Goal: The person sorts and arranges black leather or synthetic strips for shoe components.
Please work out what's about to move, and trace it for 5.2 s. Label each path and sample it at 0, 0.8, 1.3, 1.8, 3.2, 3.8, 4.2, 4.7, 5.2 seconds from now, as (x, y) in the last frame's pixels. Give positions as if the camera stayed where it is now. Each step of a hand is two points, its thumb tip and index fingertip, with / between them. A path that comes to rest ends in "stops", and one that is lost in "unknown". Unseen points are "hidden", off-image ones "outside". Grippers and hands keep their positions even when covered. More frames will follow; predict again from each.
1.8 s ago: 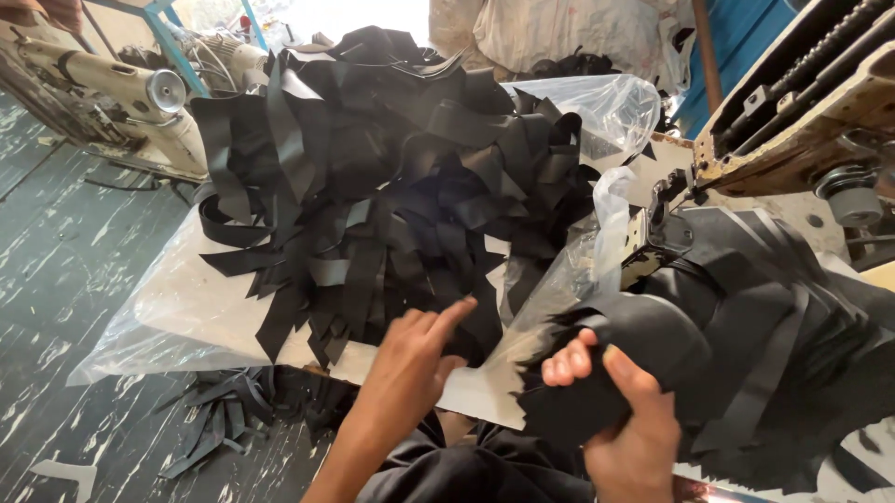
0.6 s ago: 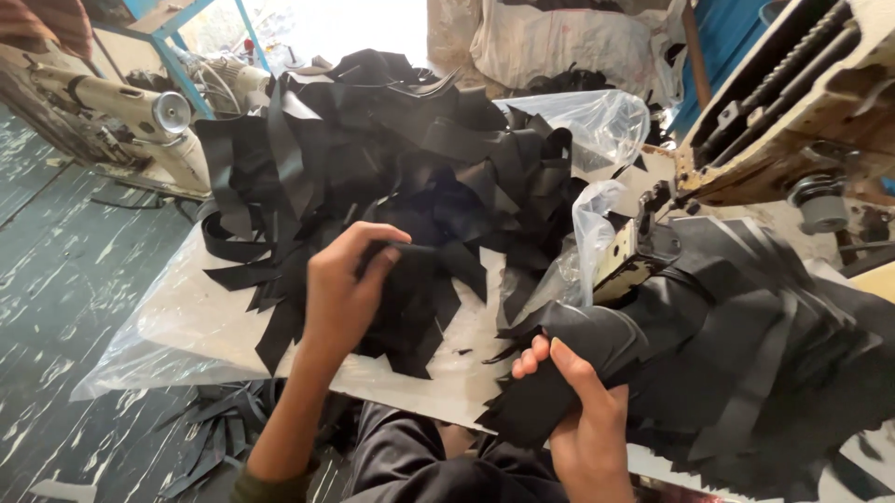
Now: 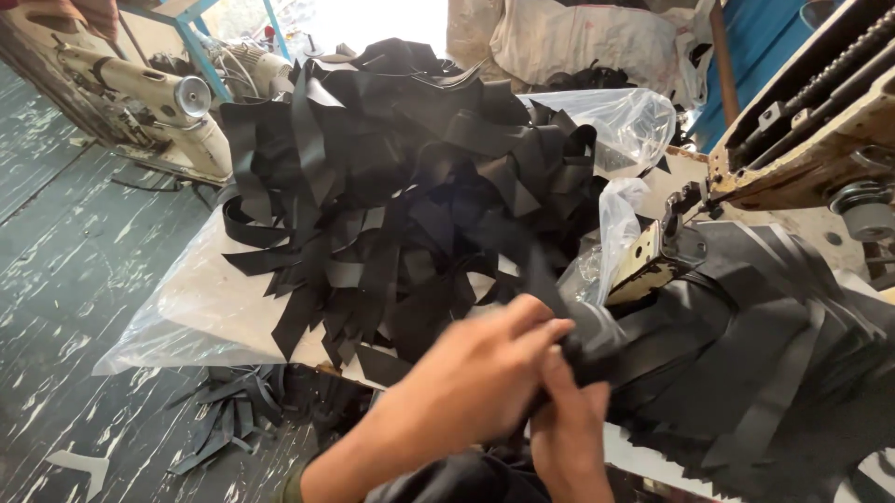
thick bundle of black strips: (585, 352) (570, 353) (601, 357) (577, 362) (561, 351) (578, 365) (558, 351) (573, 361) (571, 365)
left hand: (537, 355)/(544, 321) (463, 251)/(453, 237) (469, 326)/(473, 278) (496, 365)/(521, 304) (502, 410)/(492, 263) (438, 270)/(406, 203) (513, 315)/(528, 296) (423, 273)/(433, 265) (423, 311)/(410, 290)
right hand: (548, 354)/(544, 338) (538, 342)/(533, 325) (617, 346)/(602, 339) (579, 358)/(562, 350) (558, 363)/(557, 332) (564, 361)/(555, 348) (537, 334)/(537, 322) (583, 351)/(564, 337) (572, 347)/(552, 347)

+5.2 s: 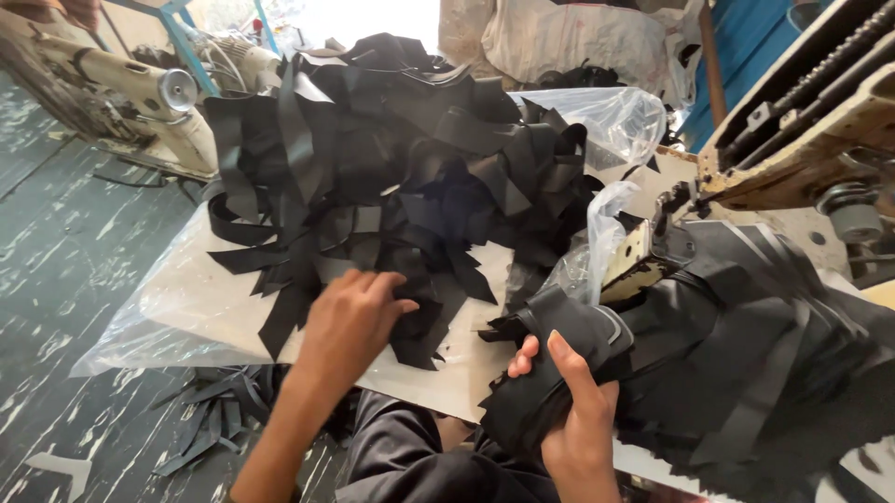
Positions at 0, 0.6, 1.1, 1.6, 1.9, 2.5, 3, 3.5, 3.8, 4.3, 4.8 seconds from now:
thick bundle of black strips: (559, 356) (546, 357) (568, 353) (559, 357) (551, 356) (539, 350) (571, 361) (567, 366) (565, 365) (562, 366) (578, 367)
bunch of long black strips: hidden hidden hidden hidden hidden hidden hidden (415, 233) (415, 233) (420, 232) (446, 211)
left hand: (411, 305)/(398, 284) (449, 231)/(431, 231) (443, 305)/(442, 292) (438, 274)/(420, 260) (430, 271)/(399, 248) (505, 441)/(531, 304) (396, 249)/(401, 226) (413, 247)/(424, 202) (415, 257)/(427, 208) (416, 234)/(436, 215) (460, 155)/(466, 152)
right hand: (560, 339)/(540, 339) (536, 341)/(527, 332) (563, 342)/(551, 331) (562, 346)/(548, 340) (547, 345)/(537, 338) (522, 360)/(526, 304) (559, 356)/(546, 361) (554, 358)/(542, 357) (549, 358)/(538, 354) (547, 358)/(538, 355) (558, 353)/(550, 343)

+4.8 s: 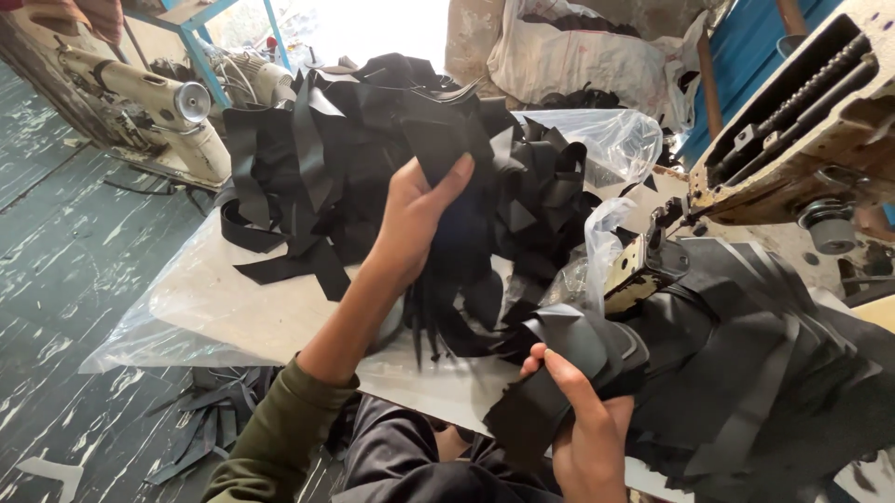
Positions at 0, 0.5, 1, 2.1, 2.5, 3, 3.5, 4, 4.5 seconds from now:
thick bundle of black strips: (573, 370) (577, 369) (575, 367) (532, 281) (496, 281) (561, 339) (871, 438) (734, 368) (703, 357)
bunch of long black strips: (450, 217) (474, 207) (457, 249) (470, 238) (461, 280) hidden hidden hidden hidden
left hand: (466, 164)/(471, 161) (516, 156)/(504, 120) (482, 242)/(450, 183) (516, 166)/(476, 126) (470, 194)/(451, 170) (490, 413)/(458, 366) outside/(727, 484) (718, 396)/(714, 402) (677, 366)/(667, 357)
right hand: (554, 357)/(546, 347) (561, 359)/(548, 350) (558, 358)/(550, 350) (522, 282)/(522, 242) (521, 261)/(526, 248) (566, 367)/(569, 318) outside (770, 300)/(759, 302) (832, 316)/(875, 326)

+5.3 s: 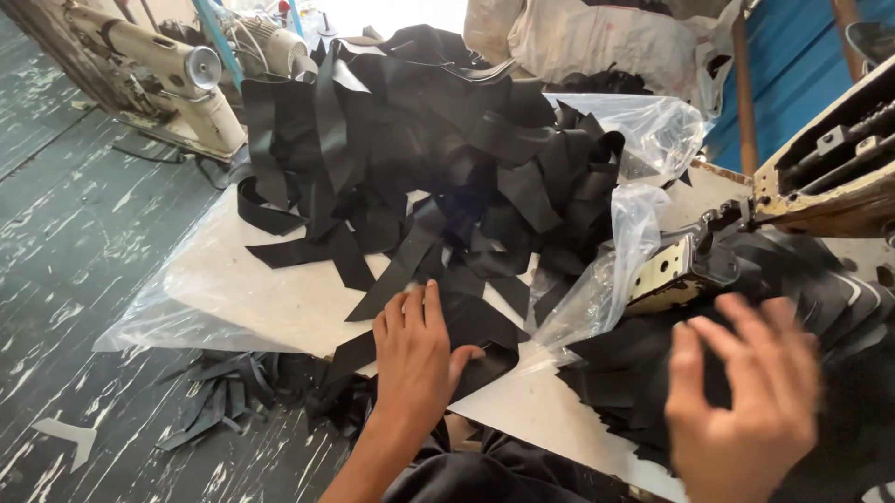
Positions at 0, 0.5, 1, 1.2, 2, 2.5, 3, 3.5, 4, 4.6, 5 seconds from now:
small bundle of black strips: (454, 333) (532, 340) (583, 379) (576, 395) (615, 395) (590, 358) (636, 370) (598, 332) (628, 326) (638, 364) (624, 360)
black strip with angled ends: (394, 272) (394, 272) (394, 272) (394, 272) (418, 243) (514, 294) hidden hidden hidden hidden hidden
black strip with angled ends: (291, 253) (291, 253) (291, 253) (291, 253) (291, 253) (291, 253) (291, 253) (507, 291) (495, 262) (597, 265) hidden
left hand: (473, 343)/(434, 290) (516, 370)/(520, 345) (514, 374)/(527, 324) (512, 376)/(526, 338) (431, 242)/(406, 219) (522, 400)/(541, 301) (395, 266)/(422, 237) (492, 305)/(498, 264) (492, 299)/(498, 253) (502, 364)/(512, 244) (424, 290)/(399, 240)
right hand: (682, 329)/(703, 328) (541, 360)/(502, 326) (525, 390)/(507, 395) (522, 386)/(503, 393) (586, 380)/(535, 368) (565, 340)/(537, 338) (609, 333)/(588, 347) (515, 328)/(519, 310) (607, 283)/(573, 296) (647, 312)/(607, 295) (602, 317)/(587, 330)

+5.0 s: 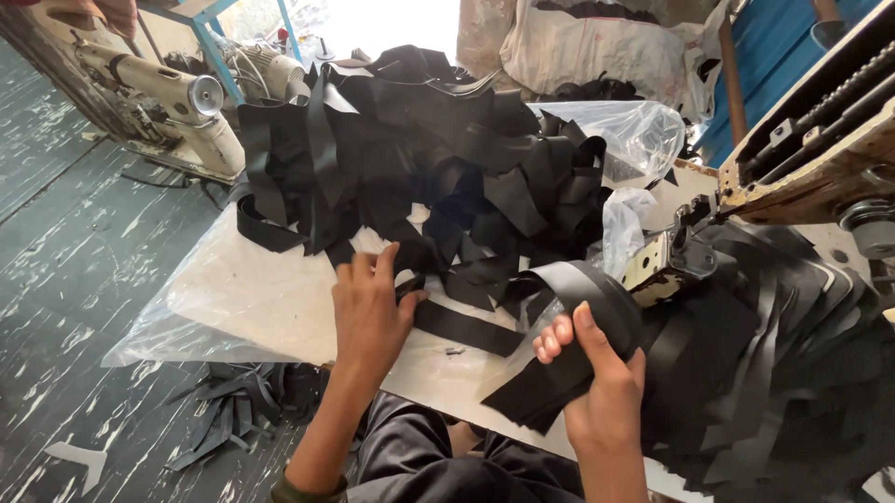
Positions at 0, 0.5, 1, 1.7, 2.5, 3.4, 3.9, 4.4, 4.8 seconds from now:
small bundle of black strips: (580, 335) (567, 340) (595, 329) (551, 324) (594, 352) (576, 334) (598, 334) (542, 340) (562, 339)
black strip with angled ends: (464, 327) (464, 327) (464, 327) (523, 303) hidden hidden hidden hidden hidden
left hand: (420, 295)/(394, 247) (405, 240)/(402, 228) (432, 309)/(389, 277) (524, 392)/(536, 304) (516, 329)/(533, 262) (484, 303)/(487, 231) (455, 270)/(441, 266) (524, 347)/(548, 303) (490, 272)/(506, 209)
right hand: (587, 309)/(574, 322) (560, 313)/(544, 315) (629, 299)/(596, 302) (522, 331)/(519, 312) (591, 341)/(573, 335) (553, 341)/(540, 344) (590, 323)/(570, 314) (516, 355)/(517, 326) (582, 323)/(542, 329)

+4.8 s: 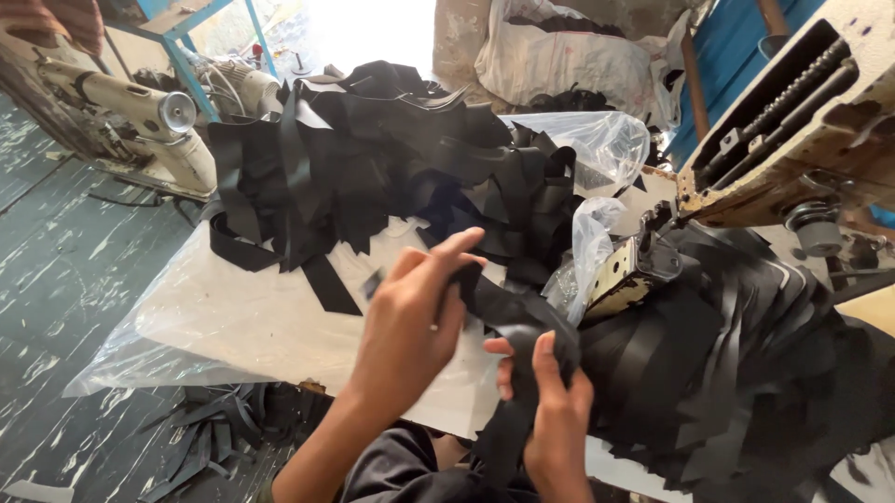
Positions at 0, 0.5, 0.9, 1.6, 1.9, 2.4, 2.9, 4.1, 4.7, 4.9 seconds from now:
small bundle of black strips: (531, 349) (570, 351) (585, 355) (533, 347) (521, 342) (529, 359) (564, 349) (535, 357) (544, 352) (532, 358)
black strip with angled ends: (458, 278) (458, 278) (487, 260) (461, 338) (450, 348) hidden hidden hidden hidden hidden
thin bunch of black strips: hidden hidden hidden hidden hidden hidden (393, 242) (431, 304) (412, 295) (435, 313)
left hand: (456, 287)/(469, 226) (437, 278)/(455, 261) (446, 276)/(443, 263) (426, 283)/(426, 267) (435, 303)/(425, 281) (393, 222)/(401, 201) (396, 245)/(398, 234) (440, 231)/(425, 237) (413, 308)/(414, 293) (437, 303)/(431, 273)
right hand: (550, 333)/(513, 341) (614, 344)/(565, 340) (586, 341)/(580, 337) (527, 342)/(498, 354) (497, 349)/(490, 340) (517, 374)/(494, 363) (558, 359)/(537, 340) (525, 350)/(508, 340) (570, 332)/(538, 319) (552, 326)/(529, 328)

